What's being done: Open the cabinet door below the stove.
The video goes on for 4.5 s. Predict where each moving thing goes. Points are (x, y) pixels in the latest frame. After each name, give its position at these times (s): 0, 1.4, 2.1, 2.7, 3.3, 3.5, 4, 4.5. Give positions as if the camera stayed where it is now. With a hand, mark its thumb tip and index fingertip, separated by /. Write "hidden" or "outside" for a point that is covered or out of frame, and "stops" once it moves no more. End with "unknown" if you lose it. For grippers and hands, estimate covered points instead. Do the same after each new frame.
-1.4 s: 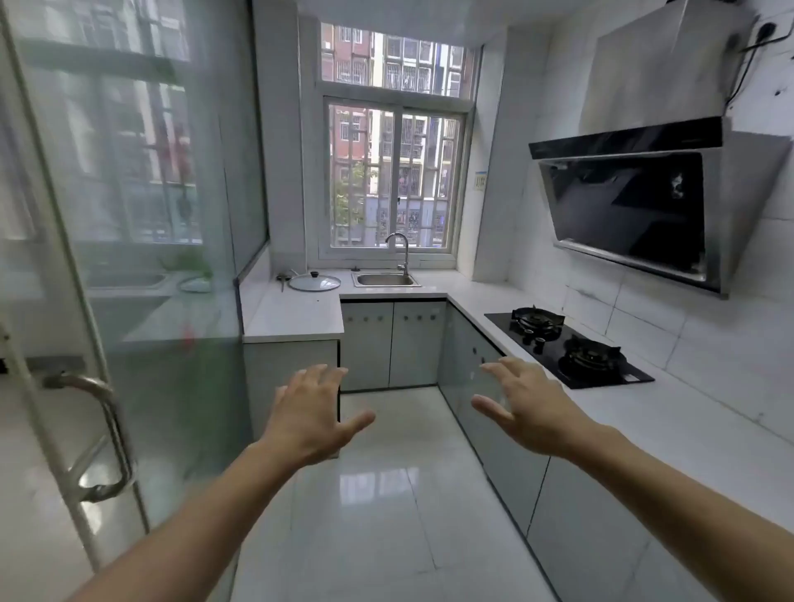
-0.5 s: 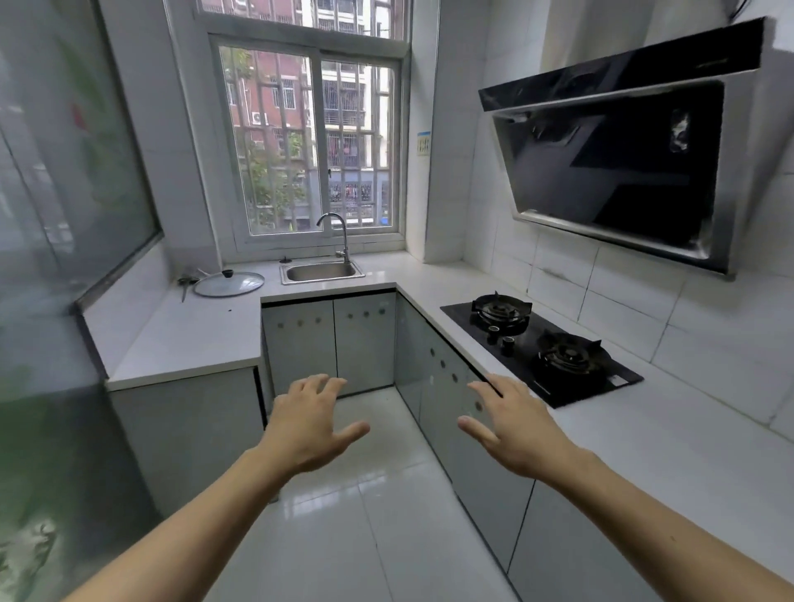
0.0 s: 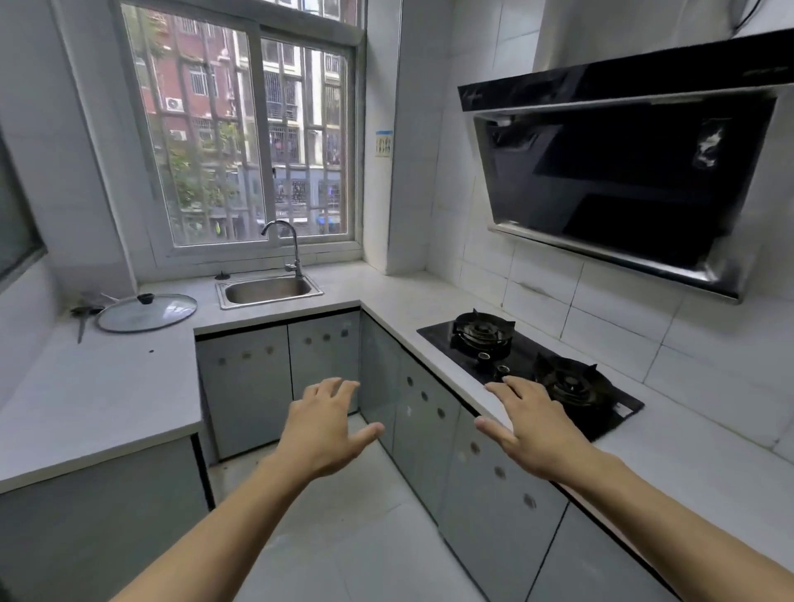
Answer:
left hand: (382, 421)/(357, 376) (424, 335)/(427, 322) (447, 346)/(451, 337) (439, 363)/(448, 360) (441, 371)/(450, 365) (440, 371)/(449, 365) (440, 371)/(456, 367) (437, 369)/(447, 371)
right hand: (478, 416)/(487, 380) (459, 346)/(481, 342) (482, 361)/(500, 361) (460, 372)/(481, 377) (487, 404)/(472, 408) (486, 411)/(470, 410) (486, 414)/(472, 409) (480, 415)/(468, 415)

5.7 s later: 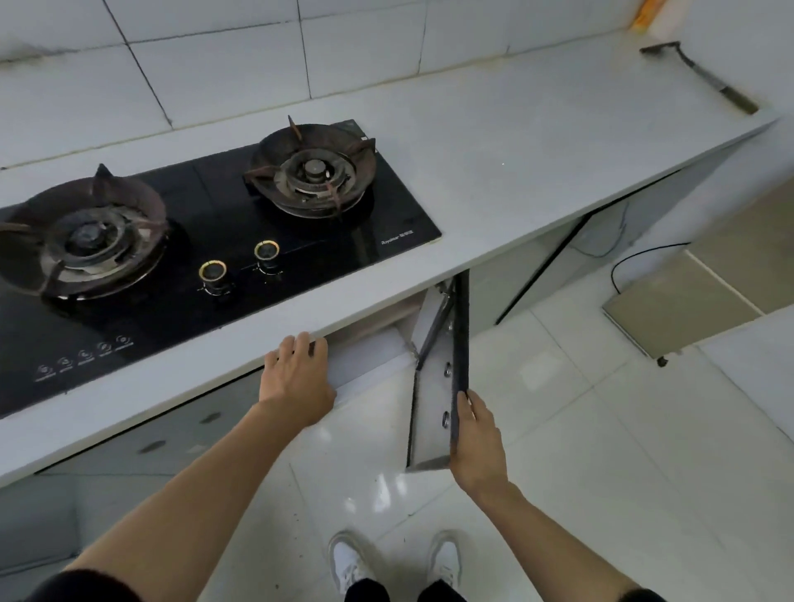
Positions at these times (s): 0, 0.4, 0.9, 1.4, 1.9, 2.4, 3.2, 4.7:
grey cabinet door with black edge (right-hinged): (440, 379) (472, 375) (498, 370) (503, 366) (488, 355) stops
grey cabinet door with black edge (left-hinged): (180, 453) (180, 453) (180, 453) (180, 453) (180, 453) (180, 453) (180, 453) (170, 504)
left hand: (327, 379)/(323, 348) (349, 365)/(341, 340) (417, 375)/(408, 333) (437, 394)/(421, 344) (389, 390)/(363, 340) (295, 376)/(264, 335) (232, 369)/(276, 364) (285, 567)/(219, 538)
right hand: (453, 449)/(461, 390) (515, 441)/(520, 388) (536, 420)/(567, 372) (560, 419)/(574, 372) (492, 363)/(498, 320) (379, 342)/(375, 300) (346, 328)/(326, 304) (299, 433)/(275, 398)

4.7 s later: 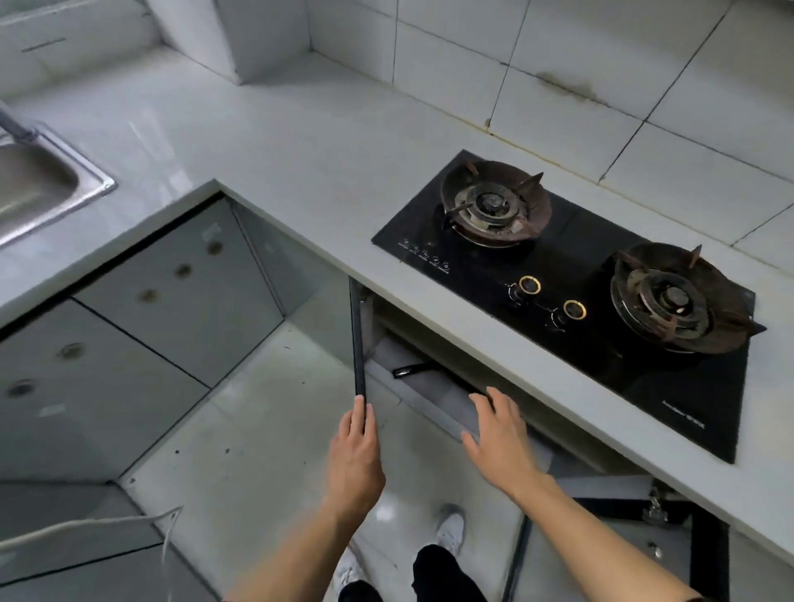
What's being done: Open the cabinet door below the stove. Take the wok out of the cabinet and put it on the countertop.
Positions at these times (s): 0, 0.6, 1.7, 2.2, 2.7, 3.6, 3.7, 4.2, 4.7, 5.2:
grey cabinet door with black edge (left-hinged): (357, 360) (342, 369) (317, 367) (313, 362) (311, 346) stops
black wok with long handle: (453, 376) (453, 376) (453, 376) (453, 376) (453, 376) (453, 376) (453, 376) (453, 376) (453, 376) (468, 382)
left hand: (368, 472)/(366, 410) (307, 447)/(302, 400) (254, 397)/(248, 351) (281, 410)/(267, 363) (358, 470)/(346, 423) (395, 415)/(388, 390) (398, 413)/(391, 389) (400, 401)/(398, 387) (417, 388)/(417, 373) (410, 386)/(414, 380)
right hand: (463, 427)/(476, 391) (415, 402)/(426, 365) (380, 373)/(401, 341) (434, 447)/(463, 410) (497, 500)/(523, 463) (451, 438)/(466, 418) (444, 434)/(458, 415) (441, 412)/(453, 395) (440, 412)/(453, 394) (443, 417)/(456, 400)

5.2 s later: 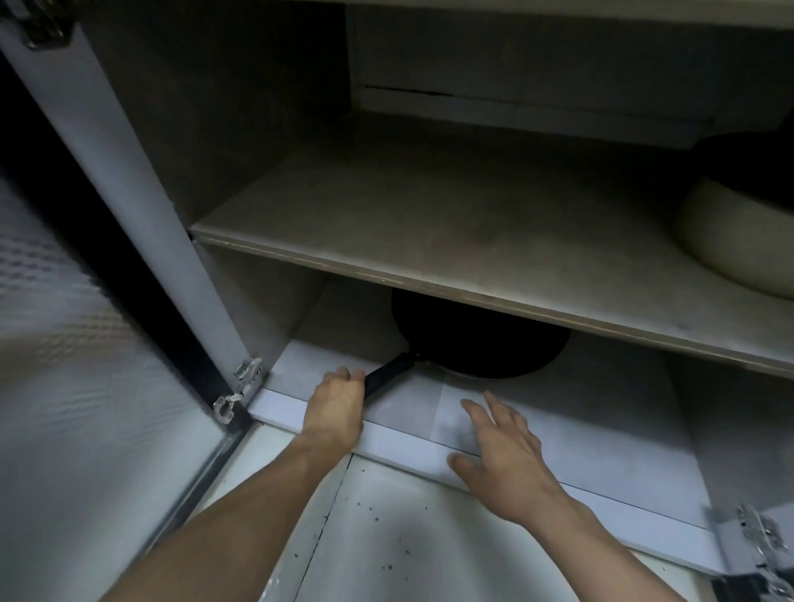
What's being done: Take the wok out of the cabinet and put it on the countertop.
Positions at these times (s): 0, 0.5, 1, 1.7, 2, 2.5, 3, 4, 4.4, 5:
black wok with long handle: (479, 331) (447, 358) (421, 377) (421, 381) (423, 392) (421, 393) (419, 401) hidden hidden hidden
left hand: (350, 404)/(356, 389) (288, 464)/(300, 441) (242, 494)/(256, 466) (279, 467)/(308, 430) (274, 473)/(301, 442) (249, 504)/(282, 465) (230, 506)/(272, 459) unknown
right hand: (450, 445)/(465, 391) (461, 450)/(475, 396) (457, 486)/(459, 451) (458, 486)/(458, 457) (499, 534)/(478, 501) (487, 487)/(474, 478) (475, 489)/(468, 479) unknown

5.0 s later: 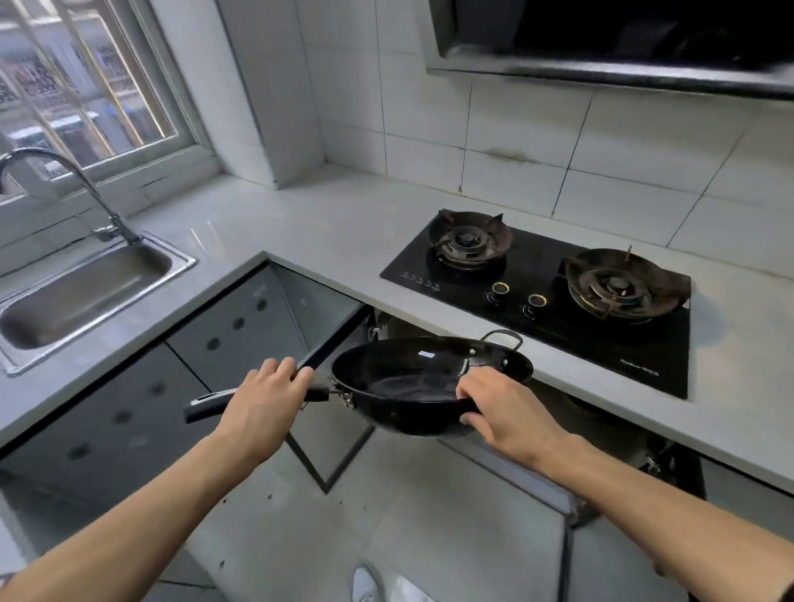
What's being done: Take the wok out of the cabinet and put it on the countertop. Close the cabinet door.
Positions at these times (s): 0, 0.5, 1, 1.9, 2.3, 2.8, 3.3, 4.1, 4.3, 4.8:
grey cabinet door with black edge (left-hinged): (325, 410) (325, 410) (325, 410) (325, 410) (325, 410) (325, 410) (325, 410) (325, 410) (325, 410) (341, 402)
black wok with long handle: (428, 384) (374, 257) (370, 214) (355, 200) (354, 198) (356, 213) stops
left hand: (266, 416)/(293, 395) (220, 290)/(244, 266) (255, 242)/(273, 219) (267, 211)/(280, 205) (269, 223)/(282, 210) (278, 248)/(289, 238) (303, 256)/(296, 240) (318, 304)/(311, 303) (311, 326)/(305, 324) (300, 355)/(294, 350)
right hand: (462, 417)/(465, 404) (391, 275)/(389, 262) (393, 219)/(392, 206) (379, 204)/(376, 189) (376, 208)/(373, 196) (385, 241)/(379, 229) (375, 226)/(374, 216) (399, 273)/(404, 257) (405, 301)/(413, 285) (420, 334)/(429, 314)

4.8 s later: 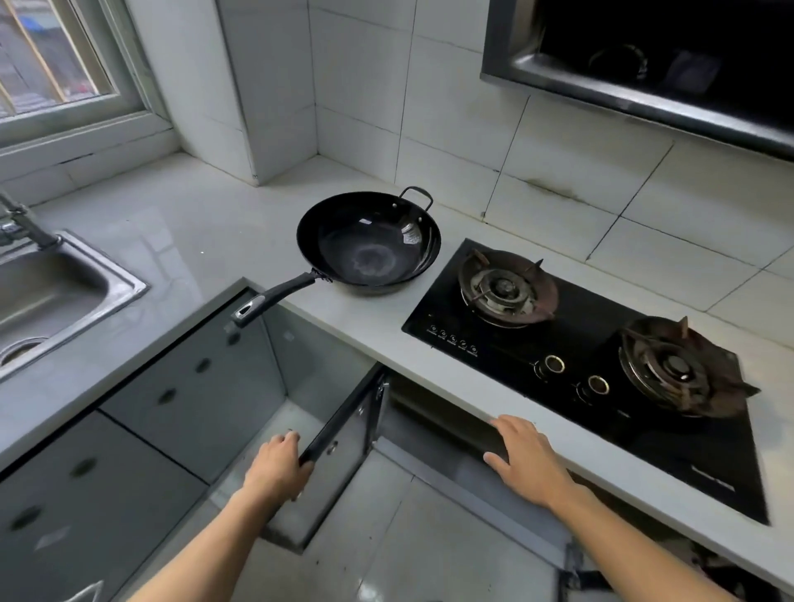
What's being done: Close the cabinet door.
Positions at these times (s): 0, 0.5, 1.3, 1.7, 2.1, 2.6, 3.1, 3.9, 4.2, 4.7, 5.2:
grey cabinet door with black edge (right-hinged): (658, 583) (658, 583) (658, 583) (658, 583) (658, 583) (658, 583) (658, 583) (658, 583) (658, 583) outside outside
grey cabinet door with black edge (left-hinged): (329, 459) (339, 460) (406, 462) (427, 452) (427, 436) (427, 430) (434, 434) (424, 427) stops
left hand: (309, 459)/(297, 444) (320, 476)/(315, 469) (436, 496)/(442, 490) (480, 468)/(486, 465) (497, 455)/(501, 441) (514, 445)/(513, 434) (532, 448)/(538, 451) (596, 492)/(603, 479) (621, 525)/(646, 504) (637, 529)/(644, 502) (608, 523)/(630, 495)
right hand: (484, 449)/(489, 415) (493, 478)/(498, 441) (553, 481)/(563, 451) (556, 481)/(571, 447) (579, 494)/(572, 450) (580, 486)/(574, 448) (576, 481)/(580, 457) outside outside outside outside

